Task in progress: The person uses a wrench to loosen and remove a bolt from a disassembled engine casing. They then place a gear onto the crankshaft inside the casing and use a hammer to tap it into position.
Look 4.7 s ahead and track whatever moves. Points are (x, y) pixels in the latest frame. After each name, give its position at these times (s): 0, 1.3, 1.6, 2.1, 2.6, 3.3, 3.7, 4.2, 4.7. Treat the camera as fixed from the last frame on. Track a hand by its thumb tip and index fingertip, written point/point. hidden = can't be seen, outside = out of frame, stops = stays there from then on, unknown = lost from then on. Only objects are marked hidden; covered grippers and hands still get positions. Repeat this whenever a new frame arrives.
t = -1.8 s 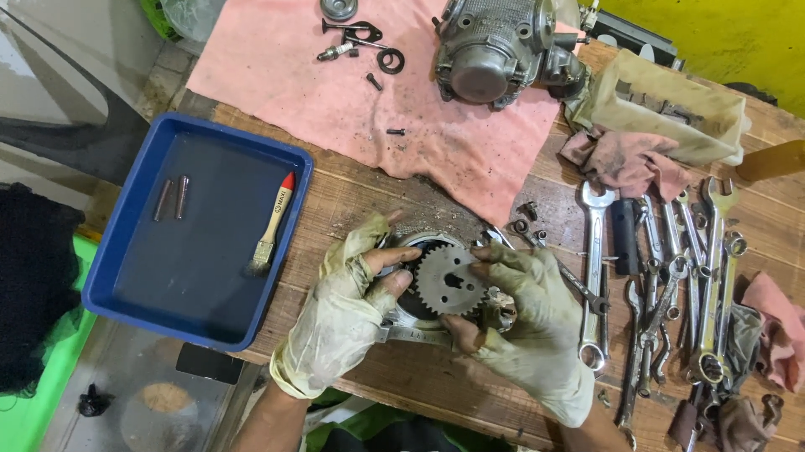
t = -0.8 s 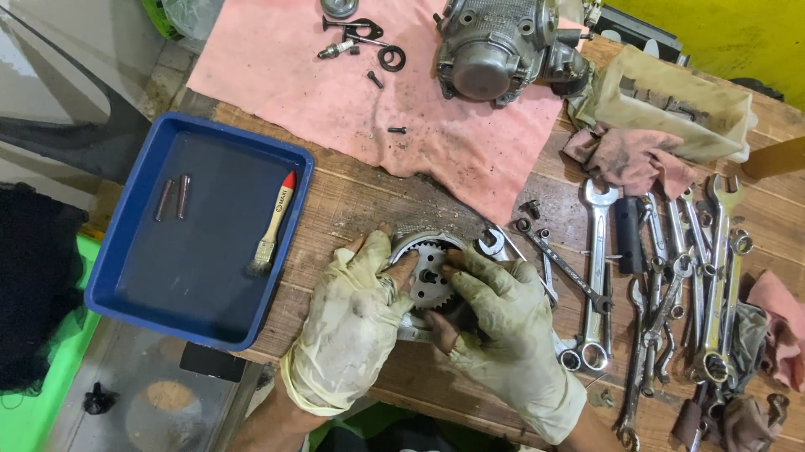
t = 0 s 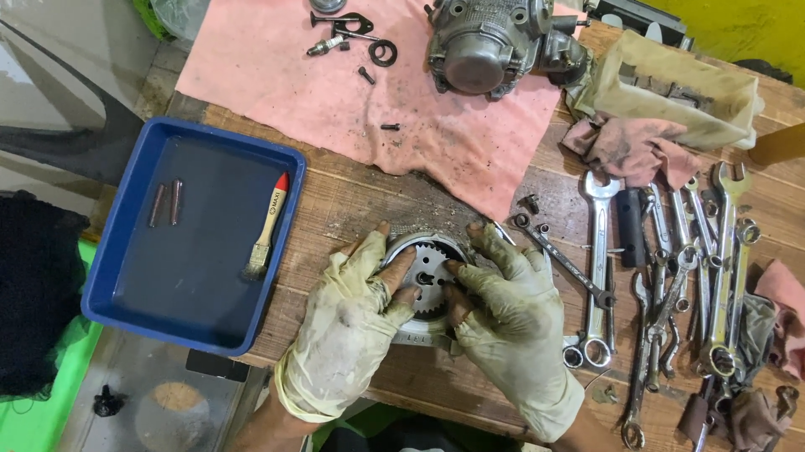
large silver combination wrench: (531, 295) (531, 295) (531, 295) (531, 295) (531, 295) (533, 292) (528, 292) (549, 287) (615, 355)
left hand: (389, 288)/(400, 241) (408, 292)/(414, 247) (410, 293)/(420, 248) (408, 295)/(415, 245) (410, 299)/(415, 247) (410, 298)/(422, 249) stops
right hand: (456, 284)/(452, 267) (451, 306)/(452, 253) (454, 304)/(453, 257) (442, 305)/(453, 248) (444, 304)/(449, 255) (541, 307)/(540, 280) (518, 300)/(530, 288) (556, 310)/(547, 301) (546, 328)/(490, 331)

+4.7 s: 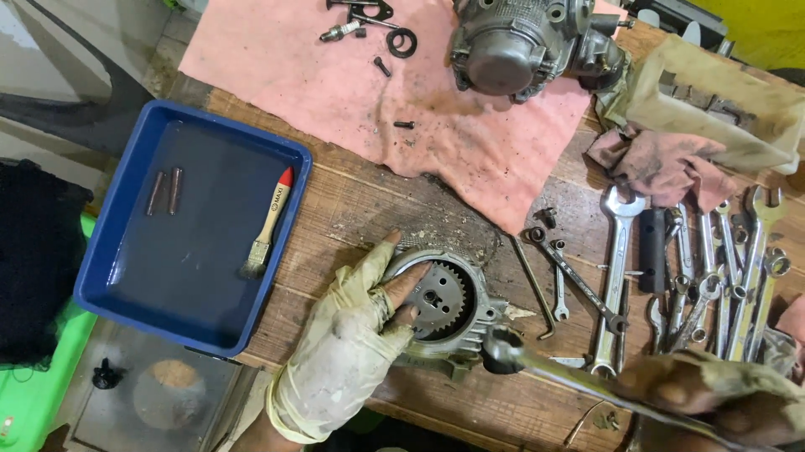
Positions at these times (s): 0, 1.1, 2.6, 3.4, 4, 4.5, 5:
large silver combination wrench: (629, 404) (584, 396) (573, 368) (567, 369) (566, 379) (572, 365) (573, 374)
left hand: (407, 311)/(424, 263) (408, 312)/(422, 263) (408, 320)/(422, 257) (408, 303)/(413, 223) (412, 301)/(428, 239) (411, 302)/(425, 235) (413, 319)/(404, 229)
right hand: (555, 364)/(493, 359) (570, 365)/(530, 344) (520, 336)/(519, 329) (517, 331)/(515, 338) (542, 323)/(519, 310) (510, 322)/(508, 321) (521, 329)/(510, 324)

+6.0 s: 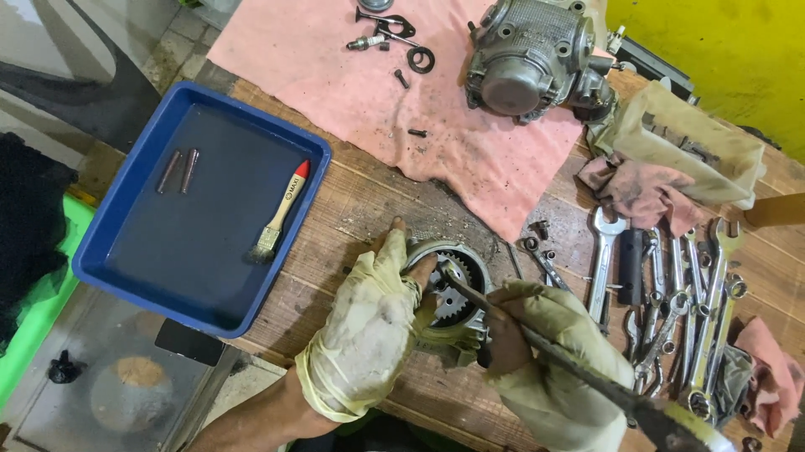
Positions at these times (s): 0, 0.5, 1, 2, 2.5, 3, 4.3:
large silver combination wrench: (553, 352) (568, 361) (559, 355) (575, 347) (725, 310) (581, 304) (516, 300)
left hand: (400, 290)/(432, 250) (364, 255)/(402, 222) (407, 298)/(428, 251) (419, 301)/(427, 251) (338, 242)/(382, 212) (437, 307)/(434, 249) (454, 310)/(432, 244)
right hand: (495, 313)/(523, 304) (529, 306)/(514, 314) (502, 317)/(511, 307) (538, 303)/(527, 289) (655, 324)/(727, 279) (563, 301)/(563, 254) (531, 249)/(515, 221)

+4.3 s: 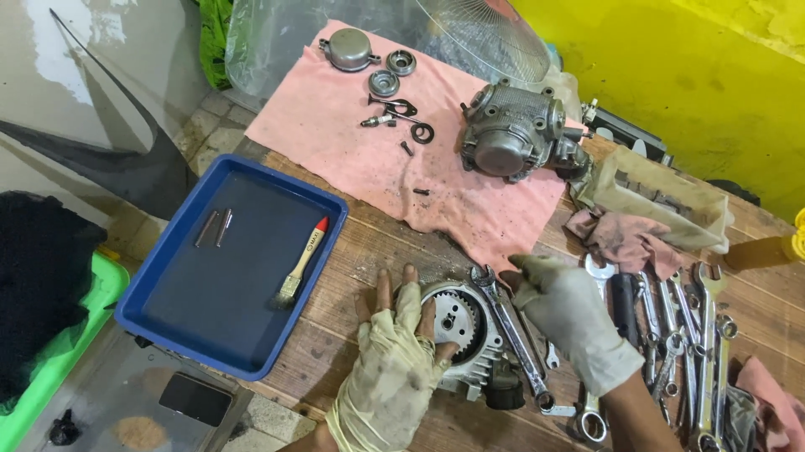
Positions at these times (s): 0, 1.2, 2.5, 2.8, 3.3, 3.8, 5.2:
large silver combination wrench: (513, 336) (603, 337) (577, 330) stops
short dark bolt: (537, 276) (537, 276) (537, 276) (550, 285) (548, 309) (451, 313) (434, 319)
left hand: (458, 348)/(436, 287) (431, 340)/(434, 293) (451, 331)/(451, 294) (445, 330)/(443, 292) (434, 338)/(432, 299) (425, 337)/(431, 291) (421, 340)/(412, 290)
right hand: (523, 290)/(508, 266) (598, 336)/(590, 315) (575, 293)/(570, 275) (559, 292)/(558, 276) (558, 314)/(548, 291) (470, 339)/(457, 300) (463, 344)/(430, 310)

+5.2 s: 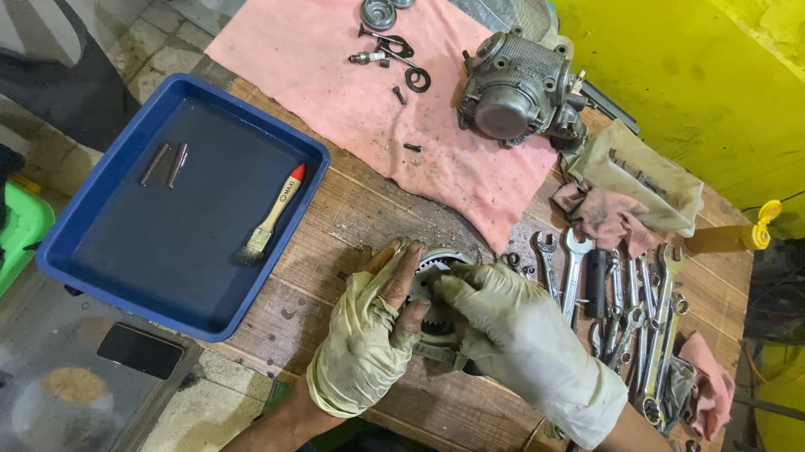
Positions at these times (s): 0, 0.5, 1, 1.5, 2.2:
right hand: (464, 313)/(436, 276) (448, 310)/(443, 277) (449, 306)/(447, 278) (459, 310)/(445, 280) (456, 323)/(431, 288)

